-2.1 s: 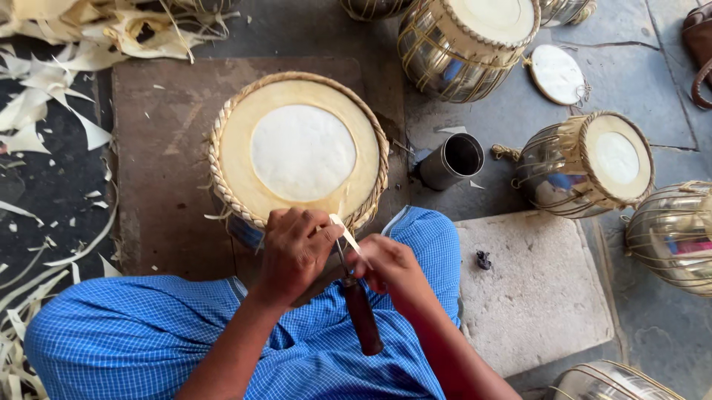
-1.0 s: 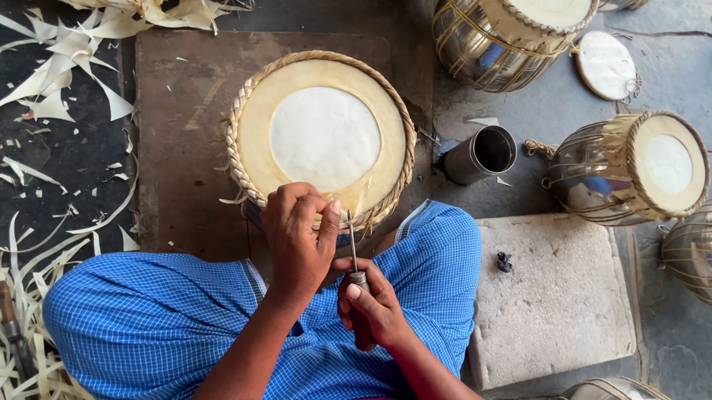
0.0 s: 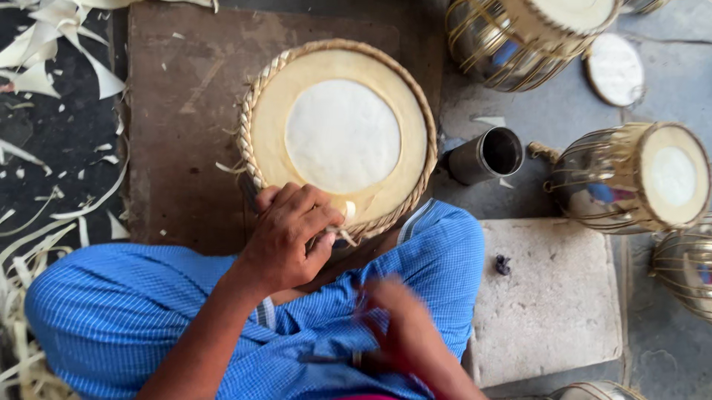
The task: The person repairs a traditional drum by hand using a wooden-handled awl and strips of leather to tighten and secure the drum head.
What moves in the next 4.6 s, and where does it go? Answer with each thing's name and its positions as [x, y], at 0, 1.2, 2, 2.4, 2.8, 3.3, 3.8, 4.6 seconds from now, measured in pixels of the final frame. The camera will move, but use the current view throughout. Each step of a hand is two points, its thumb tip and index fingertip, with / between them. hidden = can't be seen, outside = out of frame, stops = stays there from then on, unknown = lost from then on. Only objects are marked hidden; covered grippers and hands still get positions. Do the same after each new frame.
wooden-handled awl: [362, 360] hidden hidden hidden [447, 325] [442, 178] [397, 122] [458, 233]
pale leather strip: [346, 231] [362, 240] [367, 229] [349, 226] [362, 255] [356, 256] [354, 243] [358, 236]
left hand: [333, 238]/[337, 222] [343, 239]/[337, 221] [344, 223]/[335, 207] [339, 226]/[331, 210] [351, 227]/[338, 216] [358, 244]/[346, 226] [359, 242]/[349, 232] [361, 237]/[351, 223]
right hand: [358, 326]/[358, 295] [397, 251]/[389, 269] [282, 266]/[273, 251] [277, 293]/[277, 256] [417, 342]/[419, 292] [494, 167]/[523, 139] [411, 87]/[425, 74] [476, 261]/[478, 222]

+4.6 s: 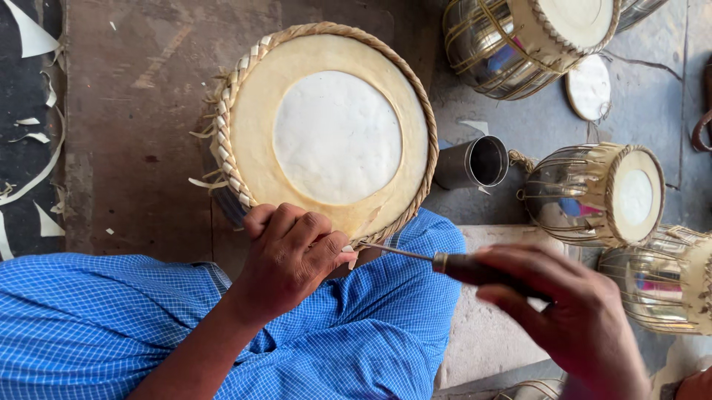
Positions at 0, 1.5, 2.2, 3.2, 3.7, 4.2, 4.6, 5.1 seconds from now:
wooden-handled awl: [467, 268] [369, 306] [369, 306] [355, 269] [352, 267] [351, 268] [349, 264] [365, 297]
pale leather strip: [350, 256] [386, 266] [374, 248] [378, 253] [377, 255] [376, 255] stops
left hand: [353, 255]/[345, 241] [387, 243]/[388, 234] [384, 235]/[375, 220] [347, 211]/[345, 210] [344, 223]/[339, 223] [349, 226]/[347, 220] [350, 212]/[346, 212] [359, 213]/[350, 215]
right hand: [480, 294]/[484, 253] [430, 280]/[409, 255] [388, 226]/[391, 225] [337, 280]/[351, 250] [337, 278]/[348, 248] [336, 276]/[346, 247] [335, 275]/[345, 246] [371, 280]/[397, 255]

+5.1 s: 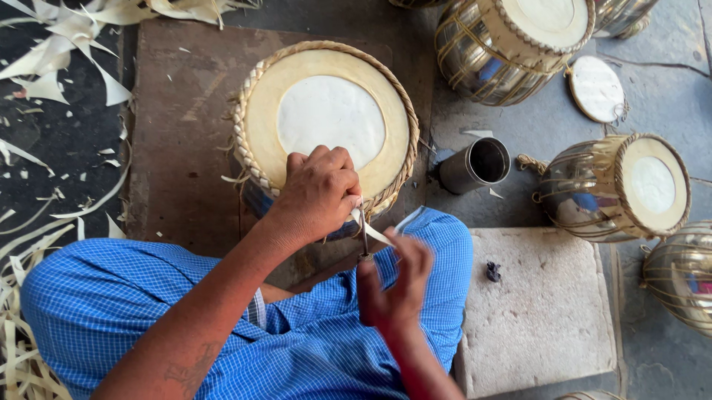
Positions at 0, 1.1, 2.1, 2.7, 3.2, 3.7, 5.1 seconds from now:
large drum with braided rim: [326, 133] [325, 132] [321, 132] [322, 133] [323, 134] [310, 124] [303, 108]
wooden-handled awl: [367, 278] [334, 312] [334, 312] [334, 312] [334, 312] [376, 257] [361, 164]
pale leather strip: [374, 231] [376, 229] [347, 239] [346, 254] [344, 257] [307, 72] [343, 65]
left hand: [358, 202]/[349, 203] [346, 224]/[367, 199] [328, 219]/[341, 204] [324, 232]/[327, 214] [329, 230]/[325, 217] [335, 109]/[309, 115] [348, 113]/[319, 100]
right hand: [369, 258]/[390, 232] [391, 218]/[399, 213] [319, 341]/[317, 331] [343, 233]/[346, 243] [365, 276]/[370, 293] [403, 269]/[379, 258] [350, 191]/[369, 147]

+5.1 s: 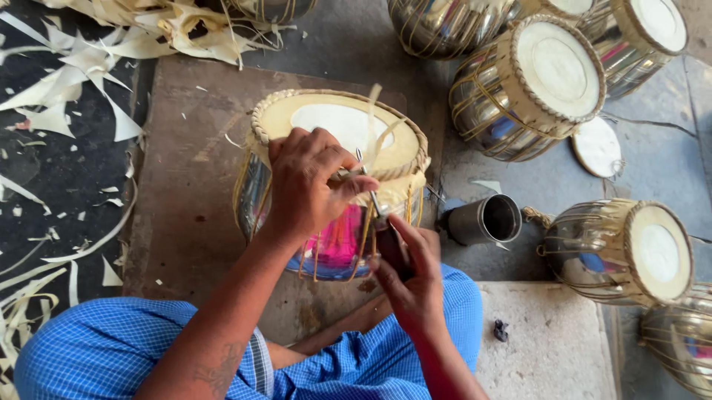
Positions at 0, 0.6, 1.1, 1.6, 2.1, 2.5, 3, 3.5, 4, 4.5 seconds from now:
large drum with braided rim: [334, 178] [348, 213] [356, 236] [354, 253] [351, 248] [350, 244] [350, 243] [347, 205] [350, 206] [351, 211]
wooden-handled awl: [386, 233] [371, 294] [378, 341] [381, 368] [381, 368] [381, 368] [381, 368] [395, 324] [375, 358] [358, 388]
pale leather strip: [378, 139] [423, 258] [408, 386] outside outside [403, 397] [396, 383] [404, 263] [430, 267] [427, 295]
left hand: [380, 187]/[350, 170] [384, 252]/[374, 238] [373, 329]/[382, 321] [369, 339]/[383, 331] [382, 350]/[380, 340] [373, 339]/[369, 333] [380, 349]/[377, 329] [377, 246]/[376, 213] [370, 249]/[376, 228] [372, 268]/[386, 245]
right hand: [372, 259]/[394, 215] [352, 345]/[366, 294] [382, 338]/[371, 337] [393, 350]/[397, 345] [395, 339]/[396, 332] [395, 341]/[395, 335] [388, 330]/[395, 325] [392, 322]/[370, 268] [334, 393]/[310, 380] [372, 273]/[385, 270]

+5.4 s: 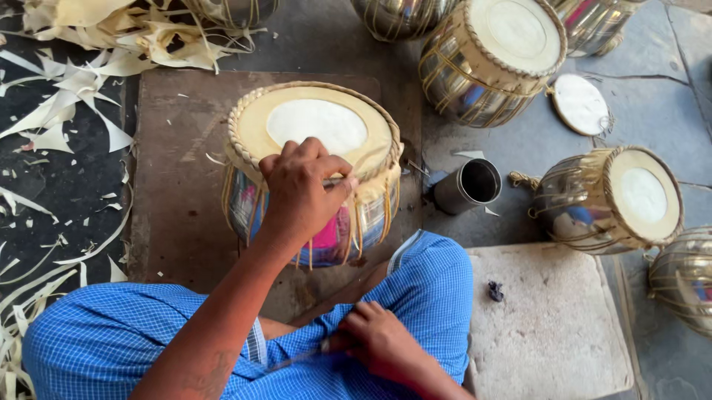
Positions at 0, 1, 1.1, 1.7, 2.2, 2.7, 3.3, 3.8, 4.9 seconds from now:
large drum with braided rim: [313, 170] [299, 154] [300, 154] [310, 159] [307, 176] [316, 209] [315, 208] [313, 207] [310, 170]
wooden-handled awl: [334, 343] [378, 223] [378, 224] [355, 210] [348, 271] [363, 321] [360, 318] [360, 318] [363, 257]
pale leather strip: [362, 167] [330, 112] [330, 112] [330, 112] [340, 215] [348, 297] [350, 303] [357, 286] [333, 189]
left hand: [353, 181]/[346, 173] [352, 178]/[316, 148] [356, 176]/[319, 149] [353, 177]/[333, 169] [347, 215]/[333, 207] [351, 295]/[364, 275] [356, 301]/[351, 292] [346, 288]/[336, 295] [348, 198]/[344, 174]
right hand: [345, 351]/[339, 327] [379, 250]/[386, 209] [376, 247]/[383, 208] [349, 244]/[362, 199] [334, 291]/[353, 249] [366, 299]/[362, 305] [359, 301]/[360, 290] [382, 287]/[387, 282] [345, 263]/[348, 225]

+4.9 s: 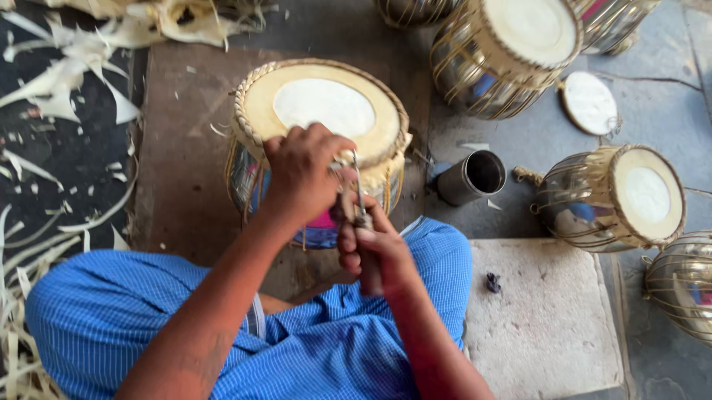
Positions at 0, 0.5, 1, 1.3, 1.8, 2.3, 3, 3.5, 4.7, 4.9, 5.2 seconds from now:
large drum with braided rim: [319, 148] [329, 166] [303, 181] [319, 181] [321, 185] [320, 181] stops
wooden-handled awl: [366, 239] [341, 328] [342, 327] [343, 327] [343, 327] [352, 333] [496, 183] hidden [317, 207] [314, 205] [347, 202]
pale leather strip: [343, 164] [358, 245] [345, 274] [345, 276] [346, 280] [326, 276] [320, 288] stops
left hand: [356, 178]/[353, 153] [350, 236]/[355, 218] [335, 265]/[340, 247] [343, 271]/[353, 255] [349, 281]/[351, 253] [319, 252]/[316, 218] [305, 241]/[308, 220] [314, 248]/[316, 222] [302, 235]/[302, 210] [303, 229]/[304, 211] [307, 224]/[311, 207]
right hand: [348, 244]/[353, 207] [351, 306]/[348, 294] [348, 272]/[363, 271] [357, 278]/[362, 278] [353, 290]/[351, 299] [370, 350]/[361, 317] [489, 181]/[503, 163] [583, 179]/[576, 172] [306, 160]/[295, 177] [316, 155]/[307, 188] [382, 213]/[375, 217]

